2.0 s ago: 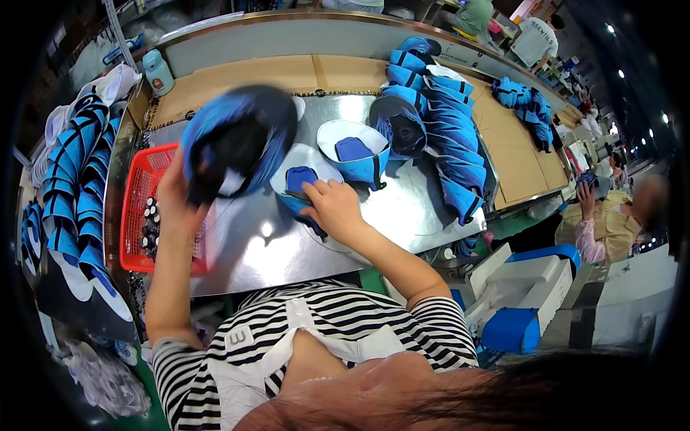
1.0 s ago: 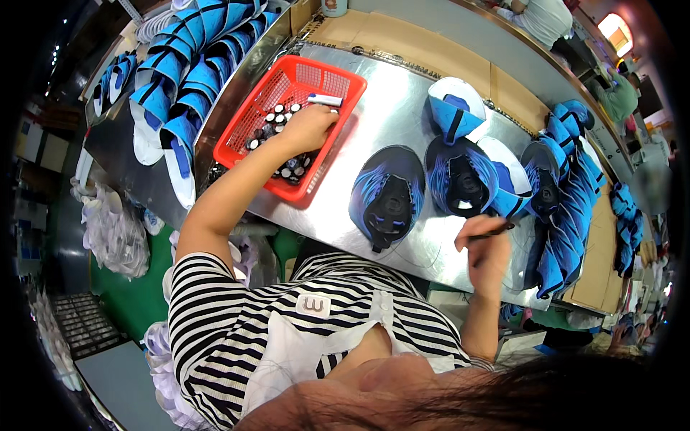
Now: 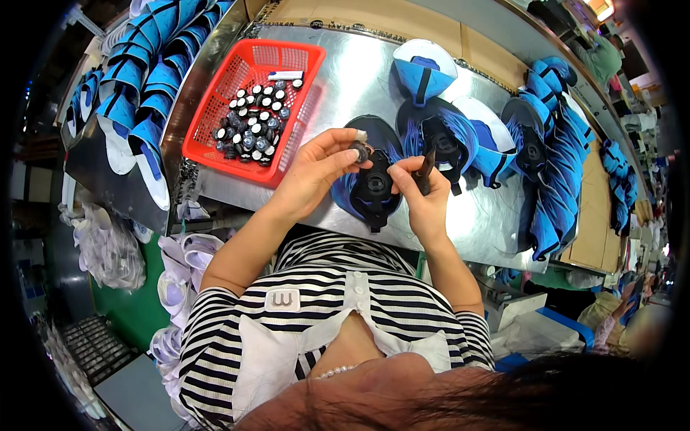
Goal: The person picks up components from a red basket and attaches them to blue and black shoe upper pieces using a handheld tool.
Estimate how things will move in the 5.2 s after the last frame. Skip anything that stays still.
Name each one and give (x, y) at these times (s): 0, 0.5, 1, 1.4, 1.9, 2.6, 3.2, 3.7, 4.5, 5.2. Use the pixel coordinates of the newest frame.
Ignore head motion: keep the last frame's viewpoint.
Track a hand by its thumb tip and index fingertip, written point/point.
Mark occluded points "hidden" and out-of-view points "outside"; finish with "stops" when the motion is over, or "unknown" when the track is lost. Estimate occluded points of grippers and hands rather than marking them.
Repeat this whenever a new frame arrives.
dark pointed hand tool: (426, 169) (429, 174) (410, 175) (419, 170) (426, 151) (417, 150) (428, 136) (436, 144) (406, 151) (401, 143)
small round black lace dial: (359, 152) (363, 152) (367, 163) (389, 156) (394, 148) (382, 155) (368, 159) (375, 171) (372, 158) (367, 152)
left hand: (353, 154)/(360, 137) (360, 158)/(370, 138) (367, 172)/(374, 138) (350, 176)/(353, 128) (366, 155)/(365, 157) (361, 166)/(362, 164) (359, 161)/(363, 160) (367, 183)/(373, 175) (364, 162)/(354, 134) (360, 169)/(328, 112)
right hand: (395, 172)/(393, 170) (397, 169)/(398, 170) (382, 175)/(385, 174) (396, 162)/(399, 154) (404, 150)/(399, 144) (392, 156)/(389, 156) (405, 139)/(399, 145) (420, 144)/(411, 149) (380, 162)/(375, 152) (372, 158)/(368, 145)

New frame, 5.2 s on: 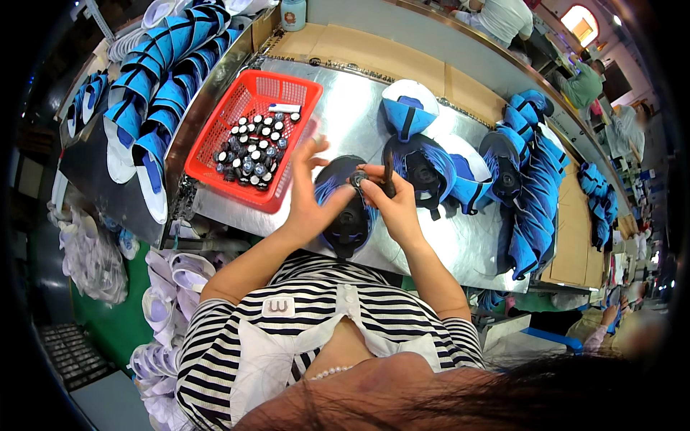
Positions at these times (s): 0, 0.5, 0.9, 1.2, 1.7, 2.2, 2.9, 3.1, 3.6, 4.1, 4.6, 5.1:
dark pointed hand tool: (388, 172) (397, 168) (396, 176) (400, 176) (365, 186) (387, 183) (422, 177) (422, 174) (417, 203) (404, 197) (391, 207) (389, 206)
small round black lace dial: (358, 180) (359, 194) (354, 192) (360, 186) (354, 170) (358, 166) (324, 155) (382, 187) (366, 195) (365, 192) (365, 196) (369, 198)
left hand: (352, 194)/(327, 142) (350, 163)/(359, 161) (338, 164)/(341, 164) (338, 171)/(334, 135) (347, 172)/(352, 156) (346, 176)/(354, 160) (323, 151)/(333, 158) (376, 195)/(375, 181) (361, 195)/(365, 194) (359, 197)/(363, 194) (365, 200)/(362, 202) (368, 203)/(363, 204)
right hand: (362, 185)/(359, 174) (367, 180)/(369, 160) (365, 181)/(369, 163) (368, 181)/(372, 167) (354, 199)/(358, 175) (363, 193)/(365, 176) (403, 177)/(396, 180) (404, 177)/(398, 176) (389, 206)/(390, 193) (378, 206)/(378, 203) (380, 225)/(377, 194) (384, 221)/(383, 191)

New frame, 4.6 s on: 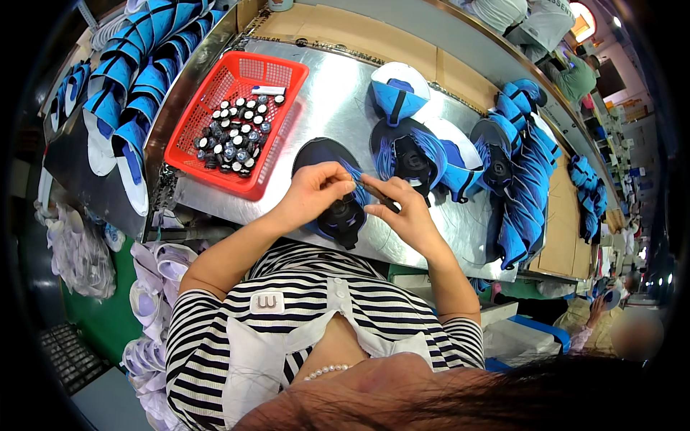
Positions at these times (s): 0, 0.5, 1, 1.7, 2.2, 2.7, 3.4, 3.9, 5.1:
blue and black shoe upper: (329, 192) (329, 192) (311, 207) (322, 173) (322, 173) (322, 173) (337, 203) (357, 6) (275, 47)
blue and black shoe upper: (409, 155) (409, 155) (409, 155) (409, 155) (409, 155) (409, 155) (409, 155) (378, 157) (327, 177)
dark pointed hand tool: (378, 195) (377, 193) (391, 191) (399, 191) (379, 207) (387, 201) (412, 189) (393, 199) (416, 133)
small round black lace dial: (351, 183) (355, 185) (342, 181) (361, 184) (357, 186) (361, 188) (325, 212) (354, 4) hidden
left hand: (351, 188)/(348, 190) (355, 191)/(349, 191) (326, 164)/(332, 172) (359, 188)/(363, 187) (355, 183)/(355, 185) (361, 189)/(359, 192) (334, 175)/(333, 186) (357, 106)/(364, 49) (202, 138)/(200, 123)
right hand: (368, 214)/(365, 181) (371, 209)/(371, 178) (374, 188)/(376, 179) (383, 190)/(384, 182) (373, 216)/(373, 192) (376, 218)/(372, 186) (417, 192)/(418, 178) (396, 199)/(395, 187) (401, 129)/(411, 110)

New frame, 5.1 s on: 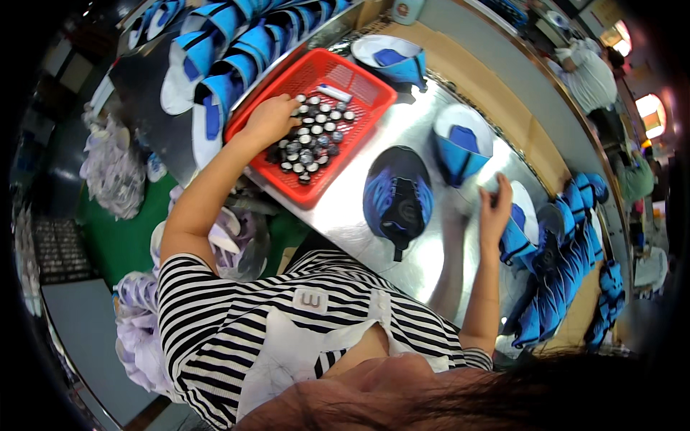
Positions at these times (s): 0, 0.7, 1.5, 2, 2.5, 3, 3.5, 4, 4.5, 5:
dark pointed hand tool: (494, 199) (491, 213) (491, 243) (478, 235) (442, 232) (453, 214) (482, 217) (478, 215) stops
small round black lace dial: hidden (403, 182) (433, 197) (433, 198) (434, 209) (430, 201) (462, 204) (458, 204) (454, 201) (448, 205)
left hand: (295, 122)/(298, 106) (397, 189)/(407, 173) (427, 196)/(438, 183) (427, 198)/(438, 185) (405, 205)/(422, 166) (416, 208)/(422, 201) (437, 212)/(428, 215) (425, 211)/(418, 213) (424, 211)/(417, 211) (431, 215)/(427, 210)
right hand: (482, 190)/(498, 176) (489, 206)/(485, 201) (461, 229)/(460, 227) (451, 225)/(452, 225) (437, 222)/(446, 212) (435, 208)/(437, 197) (468, 212)/(465, 202) (464, 209)/(460, 202) (460, 205)/(455, 202) (452, 211)/(450, 203)

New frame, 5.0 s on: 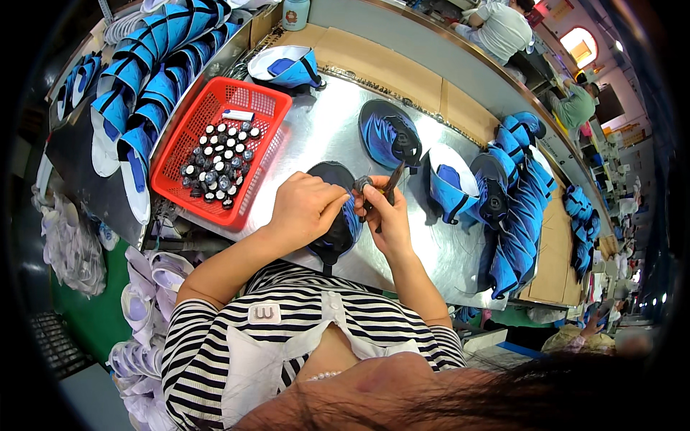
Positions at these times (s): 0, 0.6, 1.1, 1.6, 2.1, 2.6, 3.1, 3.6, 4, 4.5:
blue and black shoe upper: (333, 218) (333, 218) (333, 218) (333, 218) (333, 218) (336, 199) (332, 207) (332, 207) (334, 218) (345, 214)
dark pointed hand tool: (391, 185) (375, 198) (431, 188) (427, 193) (396, 190) (435, 207) (397, 203) (382, 214) (389, 205) (396, 204)
small round black lace dial: (362, 185) (351, 193) (354, 194) (356, 192) (362, 199) (362, 177) (363, 206) (357, 203) (345, 211) (330, 179)
left hand: (346, 199)/(342, 196) (351, 201)/(352, 187) (351, 199)/(359, 190) (352, 193)/(359, 192) (357, 202)/(358, 205) (369, 190)/(367, 192) (358, 203)/(362, 203) (360, 209)/(354, 208) (347, 199)/(346, 212) (329, 171)/(337, 173)
right hand: (367, 189)/(365, 183) (356, 194)/(358, 193) (415, 175)/(404, 180) (414, 186)/(400, 181) (377, 187)/(374, 182) (406, 193)/(406, 186) (372, 217)/(374, 211) (376, 229)/(377, 197) (396, 208)/(399, 203) (368, 203)/(367, 200)

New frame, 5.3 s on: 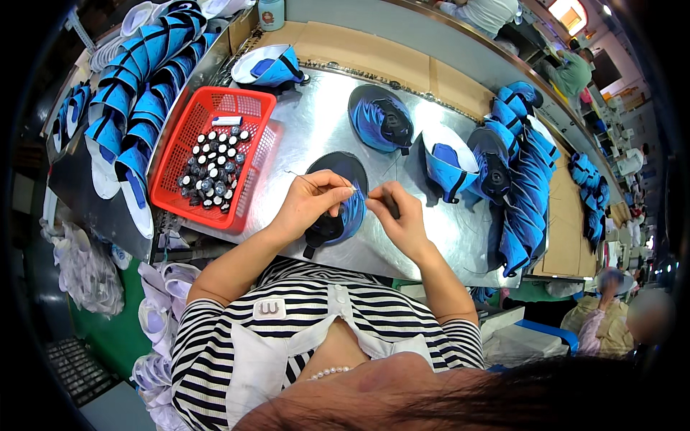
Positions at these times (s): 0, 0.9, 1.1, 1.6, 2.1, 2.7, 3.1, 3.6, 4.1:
blue and black shoe upper: (333, 201) (337, 204) (346, 205) (342, 60) stops
blue and black shoe upper: (381, 117) (381, 117) (381, 117) (390, 122) (325, 193) stops
blue and black shoe upper: (450, 162) (450, 162) (450, 162) (447, 158) (411, 166) stops
dark pointed hand tool: (389, 205) (390, 183) (396, 205) (430, 211) (456, 216) (386, 194) (382, 186) (371, 180) (344, 200)
small round black lace dial: (350, 190) (348, 198) (309, 231) (344, 57) stops
small round black lace dial: hidden hidden hidden hidden hidden hidden (319, 174) (318, 176) (324, 192)
left hand: (348, 191)/(350, 191) (348, 191)/(347, 202) (319, 197)/(319, 205) (395, 129)/(408, 88) (290, 182)/(308, 163) (244, 132)/(242, 126) (310, 174)/(318, 161) (312, 183)/(321, 164) (317, 200)/(313, 156)
right hand: (368, 203)/(371, 197) (382, 196)/(387, 179) (402, 197)/(405, 192) (445, 173)/(456, 171) (471, 197)/(460, 191) (361, 198)/(356, 191) (349, 189)/(347, 190) (344, 190)/(343, 192) (338, 194)/(339, 181)

